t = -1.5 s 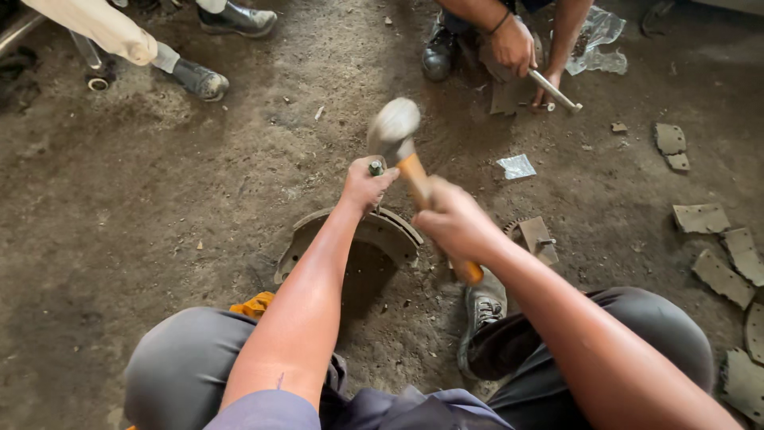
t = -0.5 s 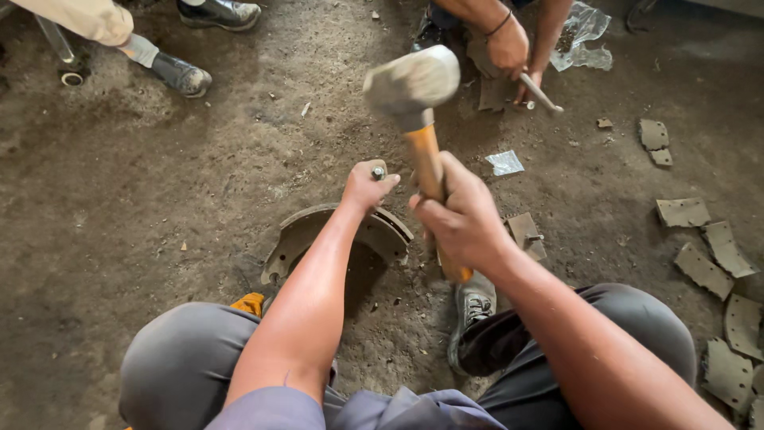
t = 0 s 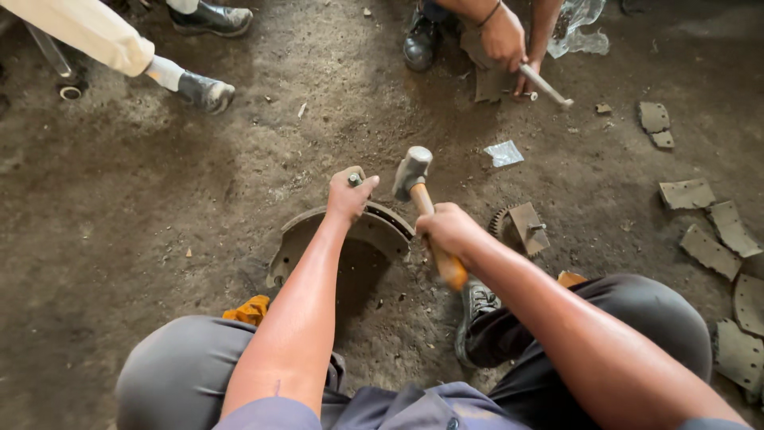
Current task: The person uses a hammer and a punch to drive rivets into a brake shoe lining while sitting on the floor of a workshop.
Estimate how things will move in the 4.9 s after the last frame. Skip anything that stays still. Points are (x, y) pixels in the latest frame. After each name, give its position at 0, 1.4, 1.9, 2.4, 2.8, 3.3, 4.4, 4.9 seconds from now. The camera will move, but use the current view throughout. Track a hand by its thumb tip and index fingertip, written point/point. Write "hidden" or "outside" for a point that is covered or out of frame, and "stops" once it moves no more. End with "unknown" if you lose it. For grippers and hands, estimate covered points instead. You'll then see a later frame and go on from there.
hammer with orange wooden handle: (424, 201) (448, 190) (437, 233) (436, 225) (443, 172) (441, 214) (449, 255) (450, 249)
green-handled screwdriver used as a punch: (355, 184) (359, 242) (361, 229) (367, 210) (379, 216) (401, 227) (402, 224) (406, 232)
curved metal brake shoe: (340, 222) (350, 239) (344, 238) (328, 238) stops
broken brake lining piece with holes: hidden hidden (392, 240) (379, 212) stops
left hand: (377, 178)/(365, 188) (380, 233)/(369, 241) (385, 221)/(384, 229) (391, 196)/(387, 209) (405, 213)/(393, 222) (419, 230)/(404, 224) (413, 227)/(407, 225) (420, 239)/(411, 234)
right hand: (420, 228)/(423, 231) (435, 194)/(433, 204) (427, 242)/(432, 244) (427, 240)/(431, 246) (432, 208)/(436, 213) (437, 242)/(435, 235) (441, 273)/(434, 268) (439, 267)/(434, 249)

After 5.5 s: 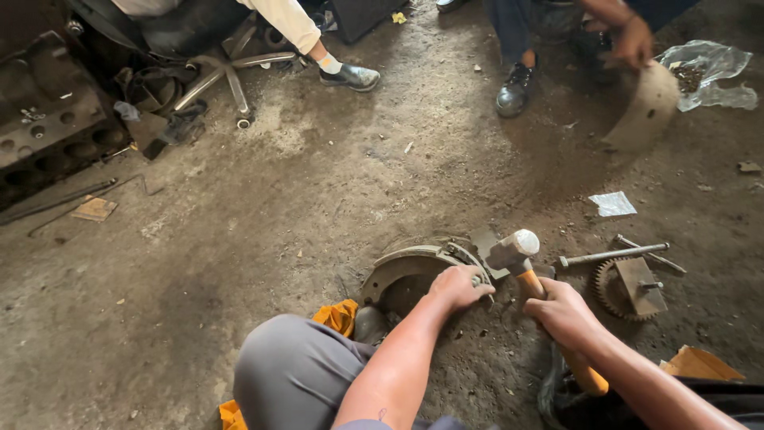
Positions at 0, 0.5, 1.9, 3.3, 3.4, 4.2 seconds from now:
hammer with orange wooden handle: (535, 287) (541, 338) (514, 340) (509, 342) (509, 340) (519, 339)
green-handled screwdriver used as a punch: (476, 281) (469, 270) (501, 302) (500, 270) (495, 270) (456, 236)
broken brake lining piece with holes: (463, 256) (463, 256) (455, 265) (474, 248) (489, 246) (489, 246)
left hand: (492, 292)/(484, 276) (487, 276)/(471, 267) (500, 317)/(498, 312) (518, 274)/(500, 270) (513, 273)/(494, 269) (466, 214)/(451, 228)
right hand: (526, 306)/(526, 301) (528, 342)/(531, 348) (516, 344)/(521, 344) (517, 342)/(517, 338) (517, 341)/(518, 337) (528, 347)/(531, 345)

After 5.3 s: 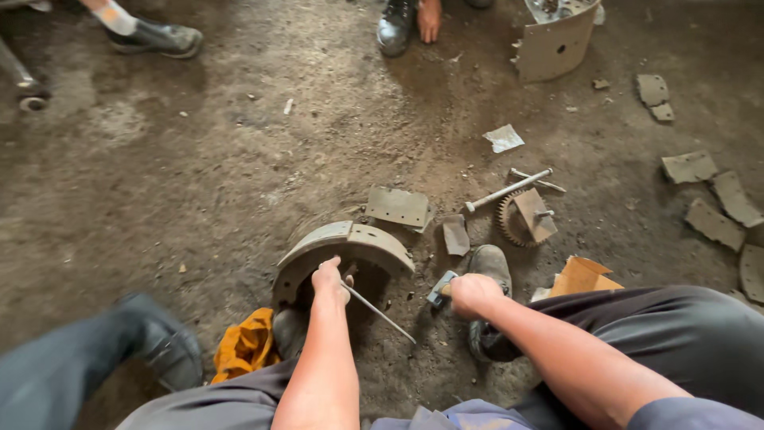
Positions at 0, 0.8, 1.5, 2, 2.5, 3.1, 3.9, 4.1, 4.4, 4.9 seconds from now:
hammer with orange wooden handle: (448, 290) (444, 291) (441, 291) (405, 238) (434, 236) (420, 249) stops
green-handled screwdriver used as a punch: (362, 299) (402, 277) (364, 283) (325, 217) (344, 210) (351, 212) stops
curved metal brake shoe: (345, 245) (373, 234) (365, 238) (384, 268) stops
left hand: (335, 257)/(334, 257) (372, 240)/(374, 243) (377, 233)/(376, 240) (331, 179)/(332, 180) (358, 196)/(361, 189) (361, 195)/(366, 190) (357, 200)/(364, 195) (359, 203)/(367, 197) (367, 207)/(372, 200) (366, 210)/(373, 203)
right hand: (461, 302)/(463, 301) (454, 305)/(457, 305) (457, 306)/(449, 301) (437, 287)/(433, 277) (431, 273)/(435, 264) (428, 283)/(428, 273) (431, 281)/(436, 275) (432, 282)/(436, 276) (431, 279)/(431, 270) (430, 282)/(431, 270)

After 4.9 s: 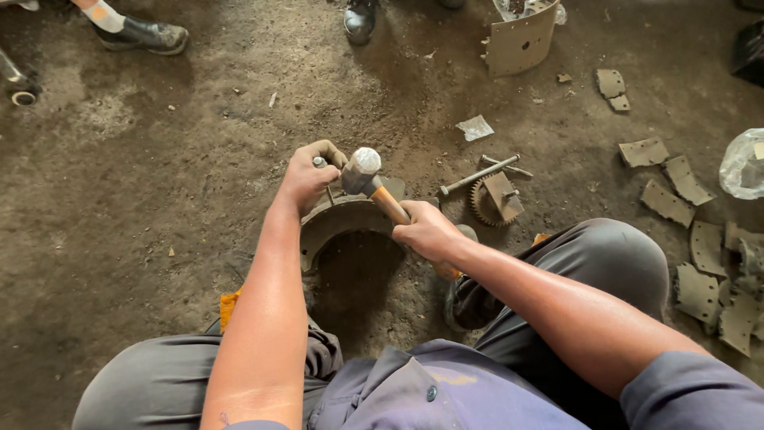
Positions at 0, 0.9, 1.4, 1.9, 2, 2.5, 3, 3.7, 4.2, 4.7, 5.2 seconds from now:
hammer with orange wooden handle: (388, 203) (354, 148) (353, 157) (332, 114) (345, 152) (326, 131) (322, 128) (352, 166) (343, 181) (332, 182) (350, 160)
green-handled screwdriver used as a punch: (325, 179) (325, 170) (329, 177) (322, 171) (324, 174) (327, 180) (322, 179) (315, 177) (298, 188) (307, 194) (351, 231)
left hand: (337, 173)/(342, 166) (334, 150)/(335, 143) (337, 153)/(332, 135) (337, 151)/(337, 146) (332, 158)/(326, 145) (336, 160)/(336, 159) (335, 160)/(335, 158) (336, 170)/(334, 170) (321, 180)/(322, 177) (328, 189)/(327, 190) (366, 220)/(359, 216)
right hand: (396, 233)/(397, 225) (358, 181)/(375, 172) (359, 185)/(369, 171) (335, 155)/(352, 141) (348, 181)/(361, 169) (339, 171)/(355, 154) (334, 166)/(351, 156) (353, 194)/(363, 187) (345, 207)/(355, 201) (339, 207)/(353, 195) (355, 195)/(370, 186)

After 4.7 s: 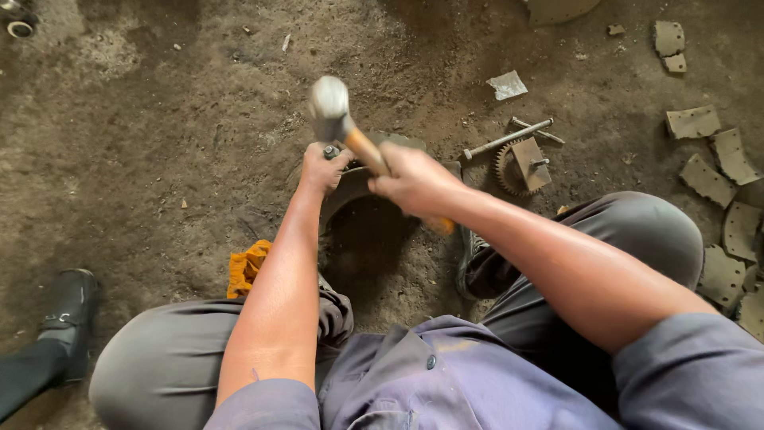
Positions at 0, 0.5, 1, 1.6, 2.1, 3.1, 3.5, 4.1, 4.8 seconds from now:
hammer with orange wooden handle: (362, 147) (384, 124) (396, 146) (399, 102) (389, 164) (407, 257) (408, 247) stops
green-handled screwdriver used as a punch: (331, 155) (375, 198) (365, 201) (360, 165) (362, 175) (385, 211) (351, 190) (315, 168) (391, 204)
left hand: (353, 151)/(351, 152) (392, 188)/(385, 183) (379, 193)/(380, 193) (379, 156)/(370, 170) (377, 175)/(368, 179) (399, 224)/(400, 223) (368, 181)/(361, 185) (309, 154)/(307, 159) (393, 205)/(396, 197)
right hand: (368, 175)/(383, 162) (387, 164)/(404, 155) (394, 183)/(401, 179) (396, 151)/(414, 131) (398, 200)/(414, 189) (417, 274)/(426, 268) (425, 255)/(428, 252) (427, 255)/(426, 252) (427, 257)/(423, 255)

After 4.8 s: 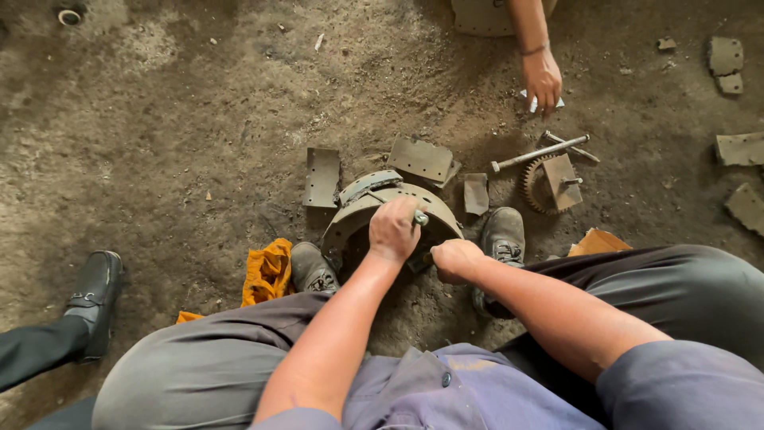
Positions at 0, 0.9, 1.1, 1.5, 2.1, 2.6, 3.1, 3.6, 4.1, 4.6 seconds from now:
hammer with orange wooden handle: (427, 259) (428, 259) (425, 257) (423, 259) (421, 258) (420, 259) (417, 256) (412, 257) (411, 254) (425, 247)
green-handled screwdriver used as a punch: (415, 215) (395, 202) (422, 197) (300, 152) (330, 162) (296, 202) (305, 222) (383, 94) (357, 162) (396, 165)
rectangular brake lining piece with holes: (321, 178) (321, 178) (321, 178) (321, 178) (321, 178) (329, 194) (323, 194) (413, 115) (631, 134) (631, 134)
curved brake lining piece with holes: (370, 185) (354, 168) (343, 145) (343, 145) (353, 155) (325, 189) (319, 184) (417, 83) (534, 104) (686, 131)
left hand: (417, 216)/(421, 208) (418, 222)/(421, 223) (426, 200)/(429, 197) (308, 155)/(303, 158) (339, 167)/(326, 170) (307, 210)/(297, 214) (316, 201)/(309, 206) (400, 107)/(388, 112) (385, 141)/(383, 142) (407, 169)/(398, 157)
right hand: (446, 269)/(441, 265) (444, 268)/(442, 266) (443, 266)/(426, 264) (438, 267)/(441, 266) (436, 269)/(435, 265) (434, 269)/(433, 267) (430, 266)/(434, 269) (426, 266)/(428, 267) stops

